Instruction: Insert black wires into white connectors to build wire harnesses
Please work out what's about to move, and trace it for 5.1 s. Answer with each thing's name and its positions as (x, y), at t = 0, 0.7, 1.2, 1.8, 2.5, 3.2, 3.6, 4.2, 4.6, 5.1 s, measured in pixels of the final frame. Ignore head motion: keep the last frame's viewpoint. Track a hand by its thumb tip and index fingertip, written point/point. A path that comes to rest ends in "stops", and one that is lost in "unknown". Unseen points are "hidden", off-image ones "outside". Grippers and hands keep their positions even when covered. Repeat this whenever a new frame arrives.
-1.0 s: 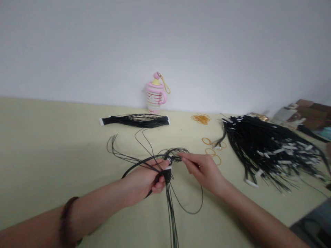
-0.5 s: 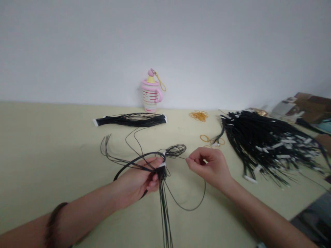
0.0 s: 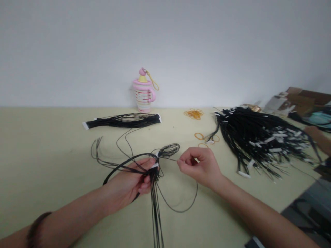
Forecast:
black wire harness with white connectors: (154, 169) (154, 169) (154, 169) (155, 170) (158, 173) (159, 175) (158, 174) (151, 179) (152, 171) (151, 168)
left hand: (156, 162)/(153, 169) (156, 162)/(154, 169) (157, 162)/(154, 171) (158, 162)/(156, 170) (160, 166)/(159, 169) (164, 170)/(161, 170) (162, 167)/(159, 174) (154, 169)/(152, 175) (156, 164)/(155, 168) (156, 163)/(152, 166)
right hand: (181, 162)/(184, 168) (182, 162)/(184, 167) (182, 162)/(184, 167) (181, 167)/(184, 173) (173, 166)/(171, 170) (172, 166)/(173, 171) (171, 166)/(169, 170) (172, 163)/(169, 164) (170, 139)/(168, 135) (156, 185)/(151, 184)

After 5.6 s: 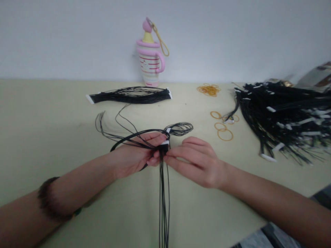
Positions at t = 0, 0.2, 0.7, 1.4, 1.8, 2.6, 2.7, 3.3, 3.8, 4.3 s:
left hand: (168, 141)/(165, 144) (167, 139)/(165, 143) (165, 137)/(164, 142) (163, 137)/(164, 141) (163, 138)/(164, 141) (166, 142)/(167, 145) (166, 142)/(167, 145) (171, 142)/(169, 144) (172, 145)/(171, 144) (168, 140)/(168, 143)
right hand: (175, 164)/(169, 164) (183, 153)/(178, 152) (239, 89)/(233, 94) (189, 136)/(189, 142) (185, 144)/(184, 146) (181, 145)/(178, 146) (181, 145)/(178, 146) (183, 143)/(181, 146) (184, 143)/(184, 150) (182, 142)/(179, 144)

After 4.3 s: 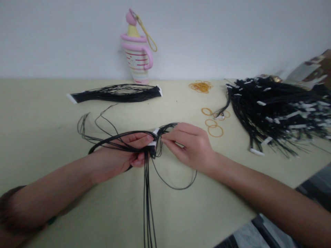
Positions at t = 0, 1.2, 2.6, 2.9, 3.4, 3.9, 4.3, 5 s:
black wire harness with white connectors: (152, 146) (160, 154) (154, 146) (154, 146) (155, 146) (150, 140) stops
left hand: (155, 139)/(155, 143) (165, 148)/(165, 154) (159, 144)/(157, 149) (160, 138)/(162, 144) (158, 137)/(158, 143) (153, 133)/(158, 138) stops
right hand: (168, 141)/(165, 143) (187, 114)/(187, 115) (156, 161)/(147, 160) (185, 117)/(174, 123) (214, 89)/(208, 83) (188, 121)/(177, 116) (186, 126)/(179, 126) (180, 134)/(176, 130)

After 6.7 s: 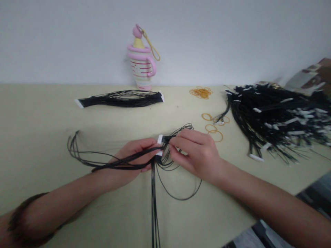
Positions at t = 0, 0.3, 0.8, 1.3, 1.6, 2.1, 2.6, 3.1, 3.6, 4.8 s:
black wire harness with white connectors: (158, 155) (145, 135) (160, 159) (139, 129) (162, 189) (154, 148) (153, 148) stops
left hand: (163, 150)/(161, 158) (152, 131)/(153, 139) (165, 156)/(157, 166) (145, 126)/(146, 132) (167, 186)/(160, 198) (158, 142)/(157, 146) (158, 141)/(155, 144) (155, 138)/(157, 143) (154, 139)/(155, 143) (156, 142)/(157, 144)
right hand: (171, 149)/(168, 148) (177, 139)/(173, 134) (185, 128)/(179, 118) (185, 137)/(184, 145) (180, 140)/(167, 130) (162, 164)/(166, 163) (162, 162)/(155, 160) (231, 87)/(230, 88) (176, 143)/(175, 149) (175, 145)/(174, 152)

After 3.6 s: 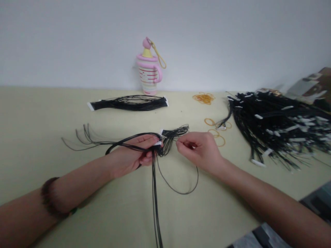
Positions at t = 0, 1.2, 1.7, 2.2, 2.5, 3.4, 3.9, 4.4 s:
black wire harness with white connectors: (157, 146) (159, 147) (158, 148) (159, 148) (159, 149) (160, 150) (160, 154) (157, 146)
left hand: (160, 140)/(161, 145) (162, 144)/(163, 145) (161, 144)/(162, 145) (161, 144)/(162, 145) (163, 145)/(162, 150) (162, 147)/(162, 151) (163, 151)/(163, 155) (160, 140)/(160, 142)
right hand: (181, 145)/(180, 151) (180, 147)/(179, 153) (178, 148)/(178, 154) (179, 147)/(179, 154) (178, 146)/(175, 153) (177, 149)/(181, 156) (174, 149)/(178, 154) (175, 145)/(173, 150)

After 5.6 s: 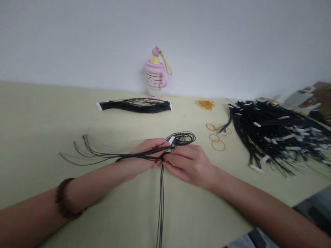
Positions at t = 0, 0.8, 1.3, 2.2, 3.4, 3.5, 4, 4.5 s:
left hand: (173, 148)/(169, 154) (172, 146)/(172, 152) (169, 143)/(167, 149) (167, 146)/(167, 150) (171, 149)/(166, 156) (171, 150)/(167, 157) (171, 155)/(166, 160) (173, 154)/(170, 158)
right hand: (169, 165)/(167, 162) (189, 144)/(188, 148) (234, 104)/(229, 105) (180, 148)/(182, 153) (181, 149)/(182, 155) (181, 150)/(181, 156) (180, 152)/(179, 155) (179, 153)/(176, 155)

